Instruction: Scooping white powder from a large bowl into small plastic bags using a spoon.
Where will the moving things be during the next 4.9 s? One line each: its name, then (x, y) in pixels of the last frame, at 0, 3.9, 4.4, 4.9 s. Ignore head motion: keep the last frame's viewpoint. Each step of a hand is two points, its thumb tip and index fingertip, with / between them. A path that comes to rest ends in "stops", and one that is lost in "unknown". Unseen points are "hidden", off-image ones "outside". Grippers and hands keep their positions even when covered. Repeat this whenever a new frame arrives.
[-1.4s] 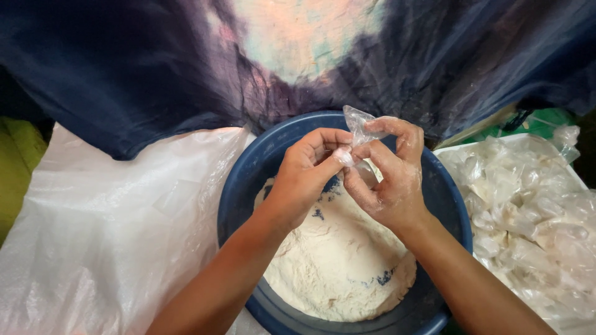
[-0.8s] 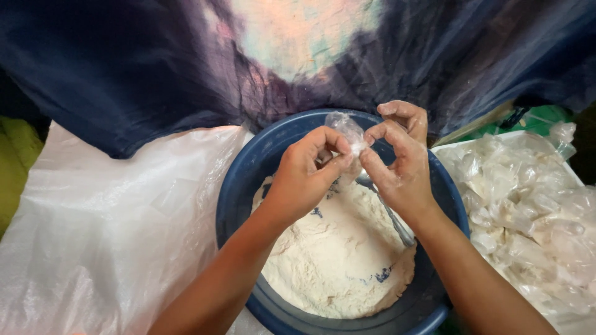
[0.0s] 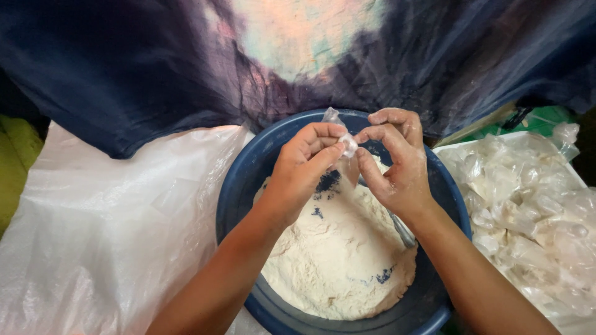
right hand: (359, 147)/(361, 139) (500, 176)/(507, 169) (497, 175)/(500, 171) (496, 195)/(499, 178)

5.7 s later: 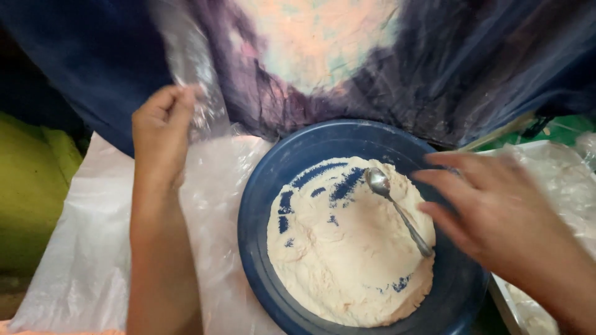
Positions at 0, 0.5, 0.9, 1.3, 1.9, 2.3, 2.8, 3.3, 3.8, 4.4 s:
metal spoon: (397, 207) (397, 207) (397, 207) (397, 207) (397, 207) (392, 199) (384, 191) (355, 210) (384, 184) (364, 165)
small clear plastic bag: (194, 74) (266, 112) (346, 120) (333, 135) (342, 131) (202, 81) (309, 149) (308, 147) (315, 153) (333, 159)
left hand: (188, 92)/(200, 89) (257, 97)/(260, 100) (334, 141)/(331, 135) (327, 145)/(327, 116) (329, 125)/(327, 118) (184, 86)/(188, 71) (315, 146)/(314, 143) (310, 146)/(313, 140) (315, 157)/(321, 148) (334, 159)/(343, 152)
right hand: (424, 211)/(420, 174) (341, 162)/(336, 155) (406, 126)/(411, 92) (371, 140)/(377, 132) (370, 157)/(382, 152) (414, 221)/(403, 207) (413, 213)/(399, 191) (373, 212)/(363, 207) (413, 194)/(398, 184) (400, 174)/(386, 176)

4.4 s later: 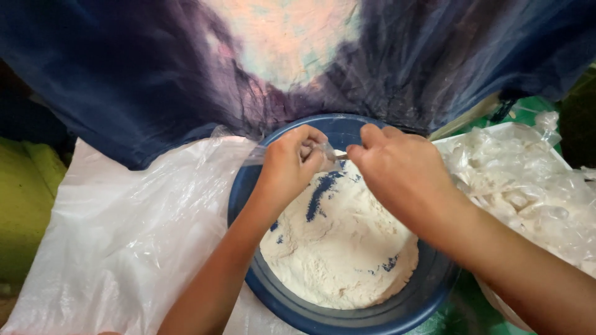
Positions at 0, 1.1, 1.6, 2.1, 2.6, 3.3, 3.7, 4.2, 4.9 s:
metal spoon: (343, 154) (346, 171) (380, 165) (362, 163) (369, 148) (383, 204) (390, 196) (420, 170) (452, 120)
small clear plastic bag: (315, 152) (308, 145) (309, 149) (317, 156) (312, 158) (330, 125) (316, 106) (357, 137) (387, 136)
left hand: (316, 151)/(324, 144) (303, 145)/(310, 136) (306, 147)/(312, 140) (315, 152)/(321, 147) (313, 149)/(322, 144) (315, 89)/(317, 73) (298, 67)/(309, 51) (349, 109)/(361, 97) (380, 115)/(395, 98)
right hand: (377, 161)/(365, 164) (374, 185)/(362, 177) (414, 198)/(391, 169) (398, 186)/(368, 161) (403, 174)/(388, 152) (415, 219)/(390, 202) (429, 219)/(406, 195) (470, 212)/(439, 172) (522, 159)/(478, 114)

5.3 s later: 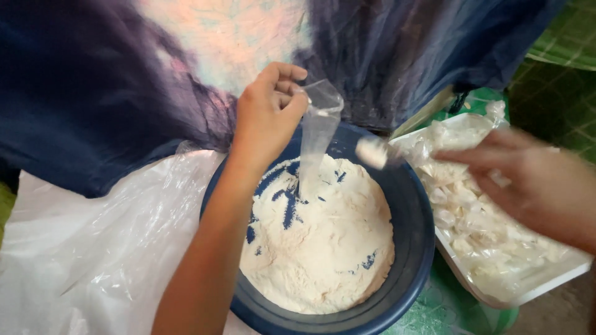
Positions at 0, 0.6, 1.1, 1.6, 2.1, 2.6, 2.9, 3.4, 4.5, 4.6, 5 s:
metal spoon: (406, 155) (344, 224) stops
small clear plastic bag: (317, 135) (328, 145) (352, 133) (327, 167) (342, 150) (333, 173) (342, 154) (345, 152) (353, 164) (386, 157) hidden
left hand: (301, 98)/(309, 81) (316, 94)/(316, 79) (356, 178)/(360, 175) (327, 187)/(322, 172) (324, 135)/(326, 138) (330, 169)/(334, 159) (332, 147)/(332, 139) (341, 158)/(340, 149) (325, 151)/(328, 146) (315, 144)/(317, 139) (178, 160)/(179, 151)
right hand: (470, 175)/(436, 156) (340, 171)/(349, 111) (363, 113)/(382, 69) (353, 165)/(349, 154) (330, 177)/(326, 188) (337, 161)/(336, 154) (332, 171)/(347, 154) (348, 151)/(354, 151) (362, 145)/(365, 151) (392, 135)/(394, 139) (487, 151)/(481, 137)

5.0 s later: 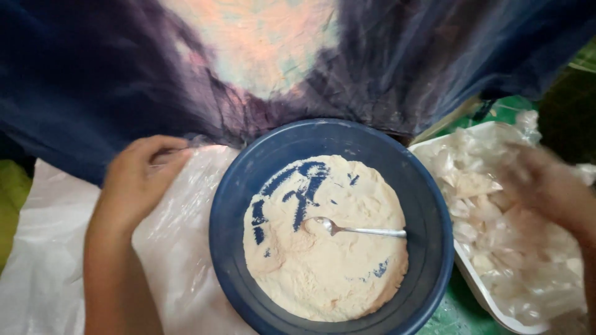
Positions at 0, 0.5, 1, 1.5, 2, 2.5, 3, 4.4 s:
metal spoon: (355, 230) (355, 230) (355, 230) (355, 230) (355, 230) (355, 230) (348, 211) (338, 166)
small clear plastic bag: hidden (178, 182) (282, 158) (298, 166) (307, 162) (301, 160) (299, 163) (308, 167)
left hand: (190, 156)/(191, 147) (190, 178)/(192, 176) (277, 166)/(270, 166) (319, 176)/(302, 161) (305, 163)/(309, 165) (300, 157)/(306, 145) (307, 152)/(306, 150) (305, 169)/(313, 157)
right hand: (509, 162)/(504, 147) (492, 166)/(492, 141) (337, 160)/(332, 143) (314, 168)/(318, 165) (320, 162)/(323, 161) (379, 217)/(376, 214) (384, 213)/(372, 206) (371, 159)/(367, 169)

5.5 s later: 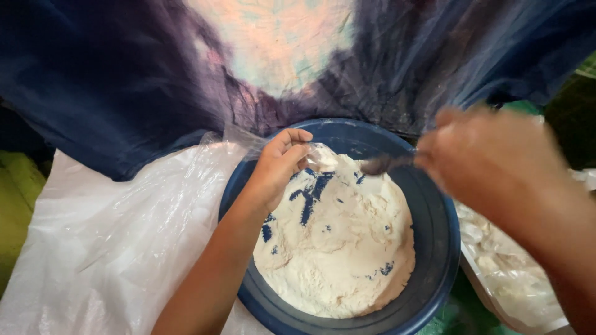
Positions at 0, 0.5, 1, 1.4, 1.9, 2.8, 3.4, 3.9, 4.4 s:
metal spoon: (399, 162) (380, 180) (357, 166) (352, 153) (356, 152) (355, 144) (371, 203) (363, 210) (363, 210)
small clear plastic bag: (311, 155) (310, 153) (306, 152) (302, 150) (306, 157) (308, 167) (323, 159) (328, 158) (334, 142)
left hand: (305, 145)/(311, 140) (307, 146)/(309, 137) (305, 145)/(308, 136) (297, 144)/(301, 134) (303, 149)/(312, 143) (315, 154)/(322, 147) (318, 148)/(317, 137) (303, 130)/(312, 124) (356, 189)/(356, 145)
right hand: (419, 150)/(440, 166) (406, 194)/(404, 193) (382, 178)/(382, 177) (380, 164)/(363, 150) (388, 155)/(376, 141) (415, 177)/(402, 166) (392, 184)/(389, 171) (362, 129)/(364, 123) (362, 94)/(361, 97)

